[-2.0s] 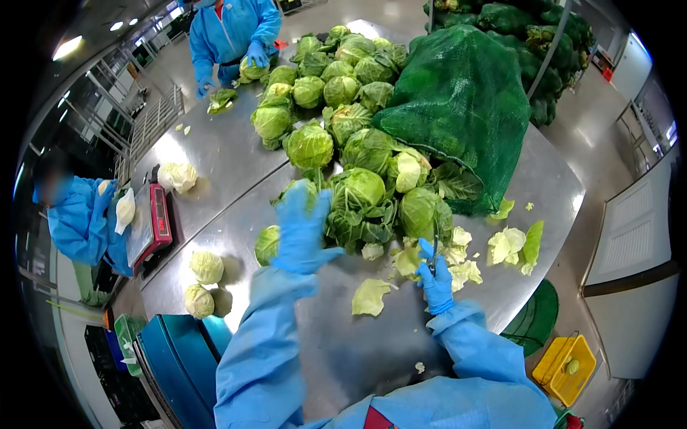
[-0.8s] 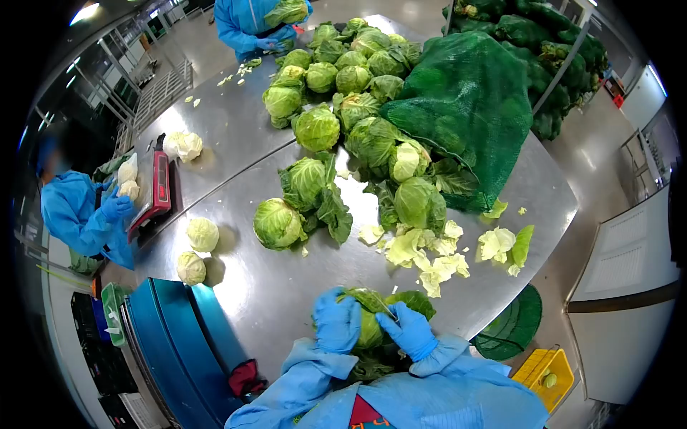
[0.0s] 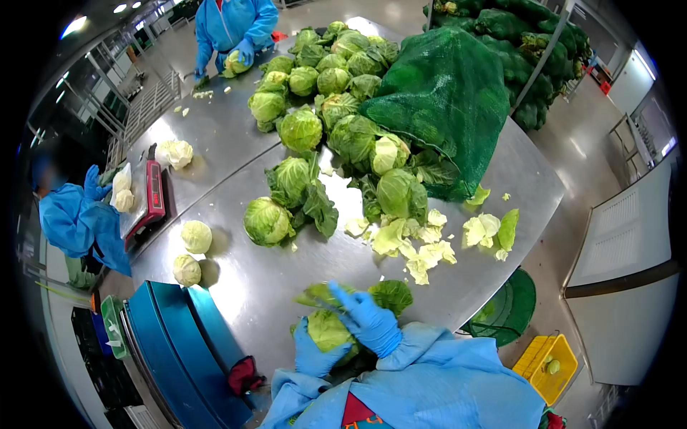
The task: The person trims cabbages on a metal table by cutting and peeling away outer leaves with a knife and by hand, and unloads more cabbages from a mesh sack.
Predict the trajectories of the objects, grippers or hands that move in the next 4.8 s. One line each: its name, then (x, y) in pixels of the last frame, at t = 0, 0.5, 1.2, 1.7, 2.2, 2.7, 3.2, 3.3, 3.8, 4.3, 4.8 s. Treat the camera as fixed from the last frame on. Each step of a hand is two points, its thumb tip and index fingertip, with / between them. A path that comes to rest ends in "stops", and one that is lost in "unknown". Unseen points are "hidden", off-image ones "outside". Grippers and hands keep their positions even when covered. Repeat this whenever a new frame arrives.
green cabbage head: (330, 334) (335, 309) (320, 303) (317, 306) (320, 304) (283, 326) (283, 321) (283, 321) (283, 321) (283, 321) (334, 321)
small knife: (333, 308) (339, 263) (363, 298) (338, 309) (341, 292) (326, 292) (371, 243) (378, 248) (389, 298) (399, 350) (370, 292)
bunch of dark outer cabbage leaves: (370, 297) (359, 259) (367, 270) (367, 270) (367, 270) (353, 279) (366, 285) (369, 286) (494, 296) (487, 314) (487, 314)
left hand: (347, 345)/(306, 317) (347, 328)/(306, 298) (338, 309)/(298, 279) (337, 325)/(296, 292) (346, 320)/(306, 290) (280, 340)/(259, 318) (377, 340)/(344, 296) (383, 335)/(354, 292) (486, 335)/(493, 296) (243, 282)/(233, 278) (330, 335)/(310, 332)
right hand: (344, 317)/(336, 287) (343, 279)/(338, 257) (365, 313)/(364, 297) (357, 324)/(355, 315) (357, 305)/(358, 300) (352, 302)/(339, 286) (385, 262)/(374, 240) (390, 265)/(380, 245) (513, 286)/(510, 275) (386, 335)/(380, 319) (370, 305)/(366, 295)

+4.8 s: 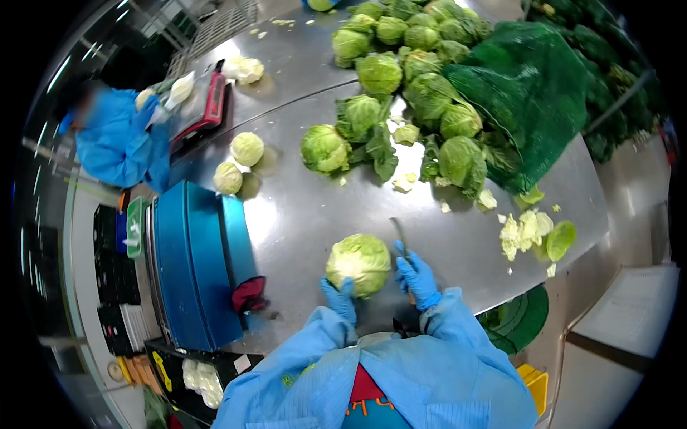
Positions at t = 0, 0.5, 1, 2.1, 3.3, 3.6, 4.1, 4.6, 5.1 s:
green cabbage head: (359, 265) (402, 252) (416, 252) (388, 254) (400, 268) (407, 268) (363, 260) (387, 259) (388, 257)
small knife: (404, 247) (428, 230) hidden hidden (413, 265) (431, 250) (420, 250) (408, 250) (394, 250)
left hand: (350, 277)/(331, 269) (396, 274)/(383, 222) (428, 274)/(415, 225) (391, 280)/(373, 229) (404, 294)/(391, 242) (410, 292)/(392, 243) (355, 266)/(341, 239) (386, 291)/(373, 241) (400, 281)/(376, 235)
right hand: (400, 260)/(399, 249) (430, 242)/(424, 233) (437, 257)/(443, 238) (499, 268)/(512, 257) (414, 282)/(426, 262) (428, 267)/(428, 263) (492, 275)/(503, 271) (401, 265)/(412, 242) (398, 262)/(407, 236)

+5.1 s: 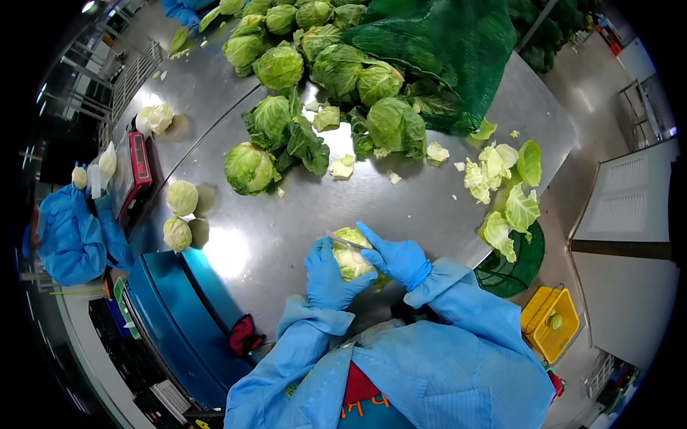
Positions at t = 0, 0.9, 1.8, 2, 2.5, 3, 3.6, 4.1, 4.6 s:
green cabbage head: (350, 256) (321, 270) (318, 275) (319, 277) (326, 276) (318, 274) (322, 266) (312, 292) (307, 269)
small knife: (354, 246) hidden (373, 238) (342, 237) (366, 244) (325, 258) (417, 196) (342, 266) (345, 259)
left hand: (372, 275)/(329, 239) (325, 295)/(296, 252) (320, 305)/(295, 254) (330, 309)/(294, 259) (336, 307)/(297, 259) (328, 303)/(298, 254) (334, 290)/(301, 248) (300, 300)/(314, 293) (283, 268)/(305, 255)
right hand: (363, 257)/(362, 226) (393, 243)/(391, 222) (358, 249)/(365, 238) (332, 261)/(342, 257) (355, 250)/(360, 243) (342, 276)/(332, 253) (395, 237)/(397, 225) (344, 288)/(342, 270) (342, 270)/(339, 261)

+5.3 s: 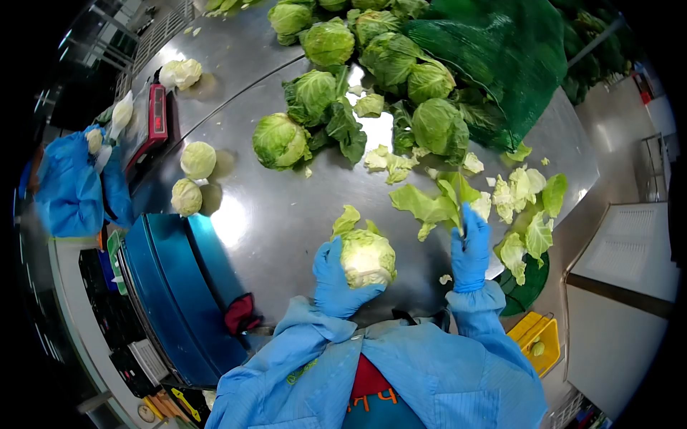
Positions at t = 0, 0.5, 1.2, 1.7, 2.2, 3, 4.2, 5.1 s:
green cabbage head: (365, 261) (378, 259) (381, 260) (385, 268) (340, 262) (324, 270) (367, 262) (374, 263)
small knife: (462, 209) (386, 254) (416, 256) (421, 236) (492, 223) (363, 248) (370, 251) (384, 236)
pile of pale cabbage leaves: (523, 212) (523, 212) (523, 212) (523, 212) (499, 218) stops
left hand: (374, 286)/(337, 241) (392, 285)/(355, 233) (400, 287)/(362, 241) (400, 293)/(371, 248) (343, 283)/(310, 241) (311, 274)/(317, 260) (379, 288)/(342, 237) (390, 284)/(350, 234)
right hand: (454, 231)/(462, 209) (397, 269)/(407, 271) (401, 257)/(408, 251) (417, 238)/(421, 234) (490, 242)/(498, 228) (355, 275)/(352, 252) (382, 261)/(400, 268) (386, 249)/(404, 256)

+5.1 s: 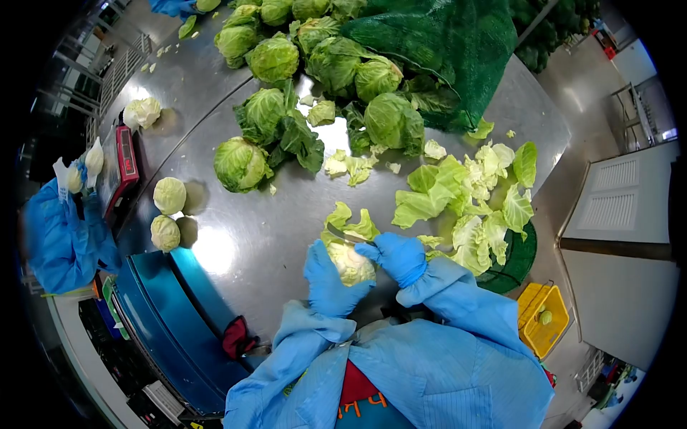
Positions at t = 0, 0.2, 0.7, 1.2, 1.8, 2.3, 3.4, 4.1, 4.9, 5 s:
green cabbage head: (348, 267) (347, 267) (337, 272) (328, 285) (337, 281) (323, 286) (315, 310) (312, 287) (336, 280) (332, 279)
small knife: (354, 239) (355, 243) (327, 245) (392, 201) hidden hidden (324, 271) (353, 266) (389, 259) (425, 210)
pale green cabbage leaf: hidden hidden hidden hidden hidden hidden hidden (394, 226) (429, 221) (429, 221)
left hand: (369, 285)/(319, 243) (368, 287)/(322, 241) (353, 287)/(318, 248) (343, 303)/(305, 258) (353, 303)/(318, 257) (331, 299)/(294, 262) (307, 319)/(310, 300) (312, 301)/(295, 278) (342, 292)/(314, 262) (325, 288)/(313, 262)
right hand: (357, 251)/(378, 255) (357, 256)/(369, 247) (335, 260)/(335, 243) (384, 216)/(394, 191) (352, 256)/(354, 250) (368, 258)/(364, 227) (319, 299)/(326, 278) (409, 219)/(411, 207) (379, 271)/(369, 260) (397, 234)/(391, 219)

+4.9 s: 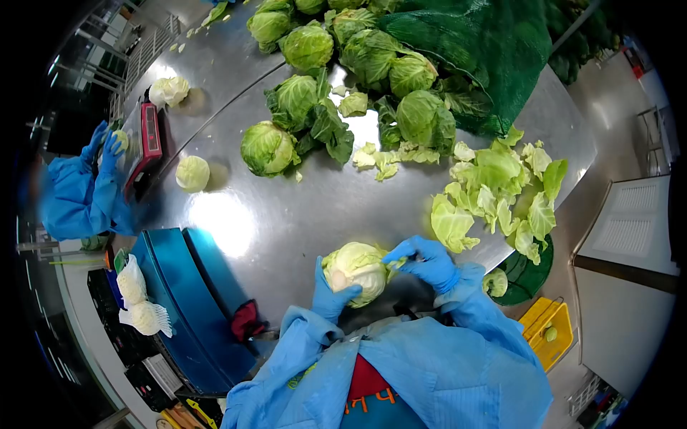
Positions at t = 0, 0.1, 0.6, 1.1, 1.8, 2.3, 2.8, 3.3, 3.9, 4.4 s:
green cabbage head: (354, 273) (350, 272) (295, 252) (323, 235) (384, 254) (386, 249) stops
small knife: (410, 257) (451, 212) (453, 237) (454, 258) (405, 253) (392, 244) (400, 223) (399, 226) (387, 245) (399, 231)
pile of pale cabbage leaves: (505, 195) (505, 195) (525, 189) (533, 181) stops
pale green cabbage leaf: (452, 224) (452, 224) (452, 224) (448, 219) (499, 224) stops
left hand: (359, 285)/(334, 252) (342, 280)/(333, 253) (325, 249)/(320, 228) (288, 239)/(325, 219) (403, 277)/(365, 230) (400, 264)/(371, 226) (401, 262)/(369, 228) (402, 264)/(376, 227) (389, 267)/(371, 222) (393, 266)/(376, 228)
right hand: (399, 269)/(390, 256) (421, 233)/(417, 217) (501, 218)/(502, 202) (454, 235)/(455, 218) (413, 264)/(419, 267) (404, 257)/(416, 260) (404, 244)/(416, 250) (404, 238)/(410, 221) (400, 253)/(411, 251) (396, 237)/(405, 238)

